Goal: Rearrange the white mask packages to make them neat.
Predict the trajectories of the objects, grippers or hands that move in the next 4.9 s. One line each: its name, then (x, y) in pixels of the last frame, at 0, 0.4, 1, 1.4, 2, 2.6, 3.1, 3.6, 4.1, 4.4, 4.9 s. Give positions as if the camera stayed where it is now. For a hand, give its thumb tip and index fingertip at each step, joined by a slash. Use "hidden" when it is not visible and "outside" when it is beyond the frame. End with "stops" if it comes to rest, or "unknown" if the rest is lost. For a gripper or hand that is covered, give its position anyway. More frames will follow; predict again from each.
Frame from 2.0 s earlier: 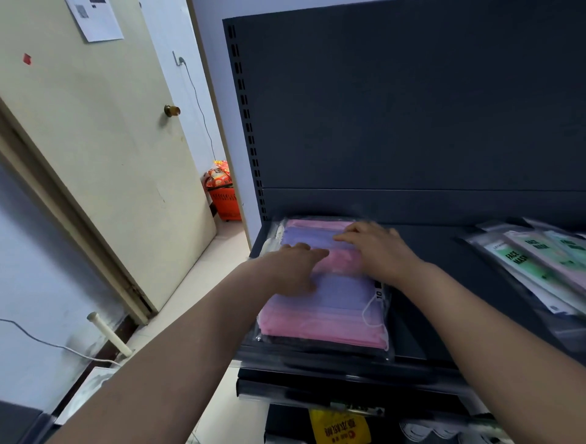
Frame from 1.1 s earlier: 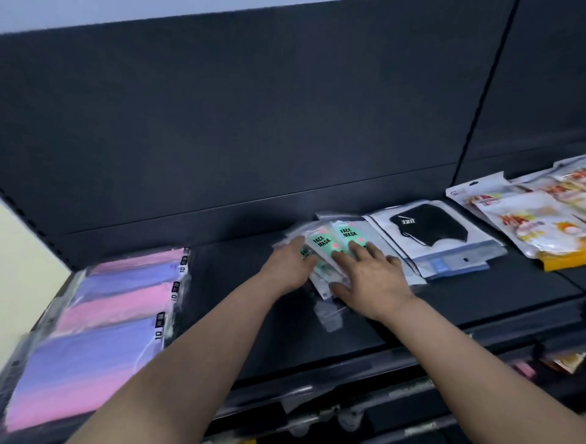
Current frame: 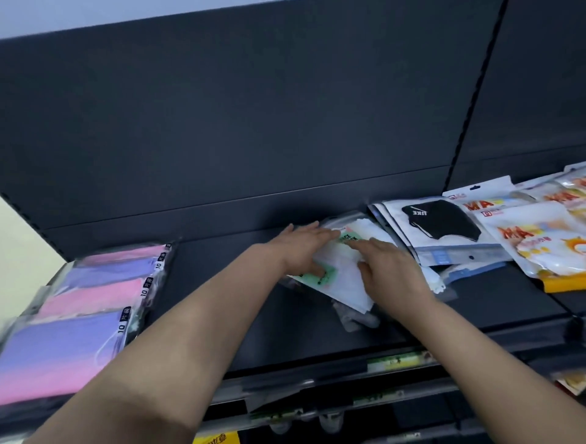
pale green face mask pack: (334, 275) (277, 281) (240, 275) (253, 267) (245, 242) stops
pale blue-pink face mask pack: hidden (360, 254) (343, 266) (312, 249) (265, 277) (218, 278) (237, 272) (234, 264) stops
cream face mask pack: hidden hidden hidden hidden hidden (367, 272) (367, 272) (367, 272) (367, 272) (381, 265) (357, 255)
green-lavender face mask pack: (292, 255) (292, 255) (292, 255) (292, 255) (292, 255) (292, 255) (292, 255) (351, 247) (396, 218) (409, 215) (388, 208)
left hand: (323, 272)/(338, 231) (273, 256)/(273, 249) (227, 245)/(242, 239) (243, 241)/(245, 227) (189, 250)/(210, 234) (215, 281)/(226, 250) (247, 284)/(252, 253) (324, 245)/(324, 234) (313, 234)/(314, 208) (357, 280)/(369, 244) (311, 249)/(321, 251)
right hand: (367, 265)/(349, 240) (370, 253)/(366, 232) (352, 230)/(365, 226) (327, 214)/(327, 212) (282, 237)/(267, 238) (242, 252)/(243, 238) (296, 249)/(303, 226) (356, 283)/(364, 246) (428, 253)/(402, 212) (443, 249)/(417, 207) (420, 240)/(396, 201)

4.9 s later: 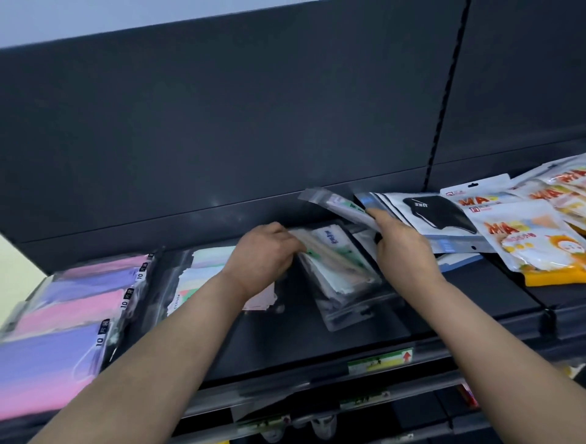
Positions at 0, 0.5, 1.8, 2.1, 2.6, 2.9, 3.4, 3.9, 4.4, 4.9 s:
cream face mask pack: (334, 258) (231, 293) (223, 265) stops
green-lavender face mask pack: (348, 211) (261, 229) (195, 309) (196, 312) (221, 296) (220, 285) stops
white face mask pack with blue lettering: (341, 279) (341, 279) (341, 279) (341, 279) (331, 263) (334, 268) (318, 277) (220, 332) (215, 335) (219, 327)
left hand: (288, 253)/(299, 255) (203, 324)/(217, 316) (123, 273)/(143, 249) (185, 329)/(205, 297) (198, 302)/(210, 287) (324, 296)/(325, 298) (293, 263)/(296, 245) (206, 295)/(232, 270) (223, 301)/(222, 265) (233, 285)/(231, 256)
right hand: (395, 240)/(370, 203) (307, 258)/(287, 218) (242, 327)/(197, 303) (212, 337)/(203, 308) (321, 297)/(329, 276) (378, 298)/(359, 275) (365, 287)/(342, 280) (249, 328)/(236, 304) (220, 340)/(243, 292) (221, 336)/(250, 279)

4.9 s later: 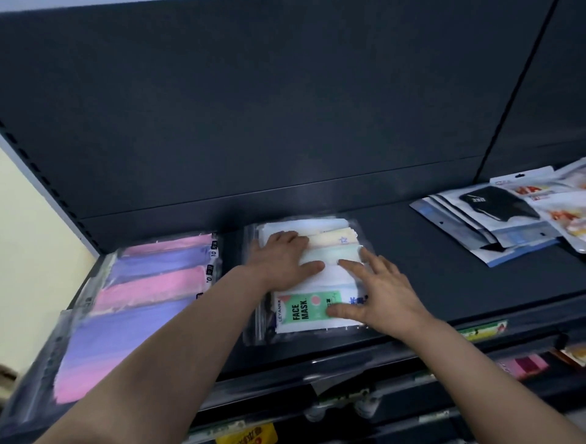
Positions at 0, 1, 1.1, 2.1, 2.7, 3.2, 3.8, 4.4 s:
white face mask pack with blue lettering: (311, 302) (318, 307) (317, 307) (326, 303) (322, 307) (334, 307) (334, 307) (346, 305)
left hand: (321, 262)/(306, 236) (319, 260)/(307, 234) (319, 263)/(307, 237) (333, 255)/(329, 232) (331, 261)/(335, 245) (356, 244)/(364, 231) (361, 225)/(333, 208) (328, 253)/(293, 239)
right hand: (327, 309)/(339, 256) (328, 317)/(340, 254) (328, 319)/(340, 256) (340, 311)/(347, 250) (337, 314)/(345, 254) (392, 257)/(380, 234) (404, 244)/(390, 224) (364, 269)/(363, 233)

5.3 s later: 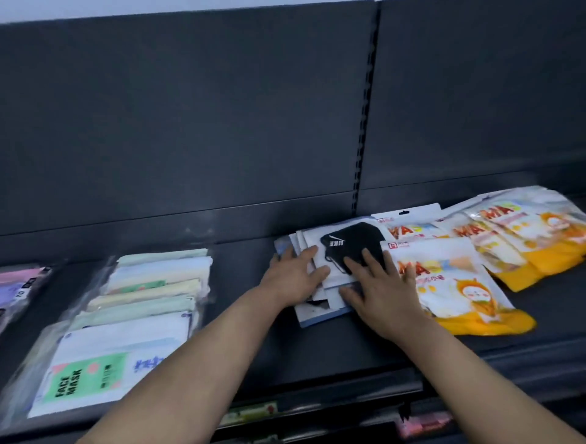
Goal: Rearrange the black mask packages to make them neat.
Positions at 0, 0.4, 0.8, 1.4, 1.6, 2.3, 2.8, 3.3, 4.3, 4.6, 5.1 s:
black mask pack: hidden hidden (360, 293) (358, 280) (329, 276) (304, 279) (299, 268) (301, 244) stops
black mask pack: (353, 249) (405, 246) (415, 246) (434, 241) (434, 241) (434, 241) (434, 241) (437, 240) (325, 298) (304, 288) (306, 258)
black mask pack with ear loops: hidden hidden hidden hidden hidden hidden hidden hidden (423, 247) (419, 250) (404, 254)
left hand: (328, 268)/(315, 243) (387, 271)/(367, 243) (320, 264)/(320, 257) (351, 292)/(343, 266) (310, 283)/(295, 280) (312, 291)/(298, 264) (343, 254)/(343, 262) (402, 241)/(396, 240) (332, 282)/(319, 263) (313, 295)/(307, 262) (371, 259)/(365, 259)
right hand: (342, 285)/(347, 253) (408, 279)/(405, 250) (369, 286)/(357, 264) (375, 278)/(361, 264) (381, 274)/(375, 268) (373, 276)/(366, 264) (387, 289)/(384, 252) (454, 268)/(455, 240) (360, 285)/(345, 271) (383, 276)/(376, 254) (406, 289)/(405, 261)

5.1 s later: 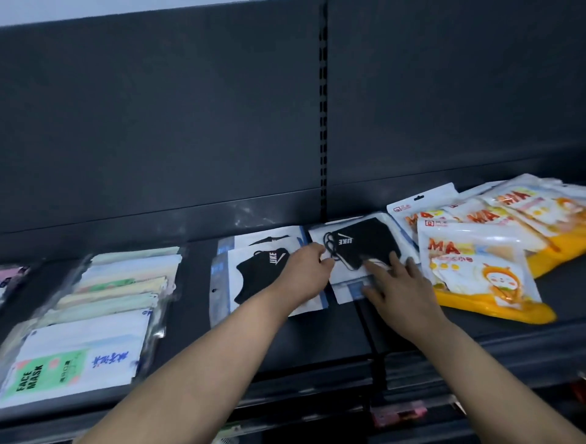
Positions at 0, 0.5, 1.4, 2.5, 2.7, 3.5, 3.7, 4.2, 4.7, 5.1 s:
black mask pack with ear loops: (362, 252) (368, 249) (261, 302) (272, 285) stops
black mask pack with ear loops: hidden hidden (371, 249) (398, 254) (400, 255) (400, 267) (396, 267) (322, 272) (274, 323) (264, 327)
left hand: (330, 256)/(326, 256) (342, 246)/(336, 246) (269, 325)/(255, 262) (361, 252)/(341, 246) (368, 246)/(348, 244) (384, 243)/(363, 223) (376, 235)/(361, 225) (297, 220)/(297, 227) (264, 277)/(257, 254) (259, 303)/(234, 272)
right hand: (365, 285)/(368, 258) (392, 272)/(390, 256) (269, 340)/(273, 278) (400, 294)/(399, 280) (408, 297)/(406, 282) (428, 294)/(420, 278) (440, 299)/(423, 283) (363, 298)/(349, 271) (282, 354)/(287, 310) (269, 333)/(287, 286)

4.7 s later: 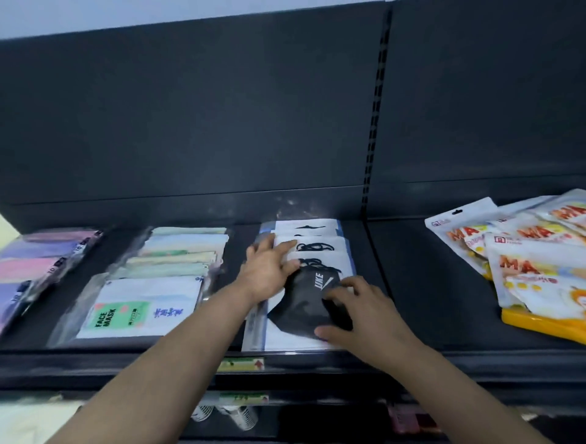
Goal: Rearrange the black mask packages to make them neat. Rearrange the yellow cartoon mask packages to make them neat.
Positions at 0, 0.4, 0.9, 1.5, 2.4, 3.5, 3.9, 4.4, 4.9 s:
black mask pack with ear loops: (307, 304) (301, 306) (308, 303) (276, 299) stops
yellow cartoon mask pack: (465, 233) (465, 233) (465, 233) (466, 234) (416, 242) (413, 223) stops
yellow cartoon mask pack: (545, 286) (545, 286) (545, 286) (566, 289) (572, 277) (448, 262) (431, 266) (425, 265) (425, 265)
left hand: (300, 261)/(295, 240) (294, 283)/(273, 254) (326, 261)/(323, 249) (460, 258)/(467, 238) (445, 261)/(442, 239) (424, 260)/(409, 250) (453, 294)/(426, 250) (541, 252)/(525, 239) (565, 199)/(514, 195)
right hand: (315, 329)/(321, 292) (302, 310)/(322, 272) (355, 311)/(354, 280) (493, 288)/(495, 250) (517, 282)/(536, 233) (481, 292)/(472, 249) (465, 293)/(441, 261) outside/(571, 244) outside

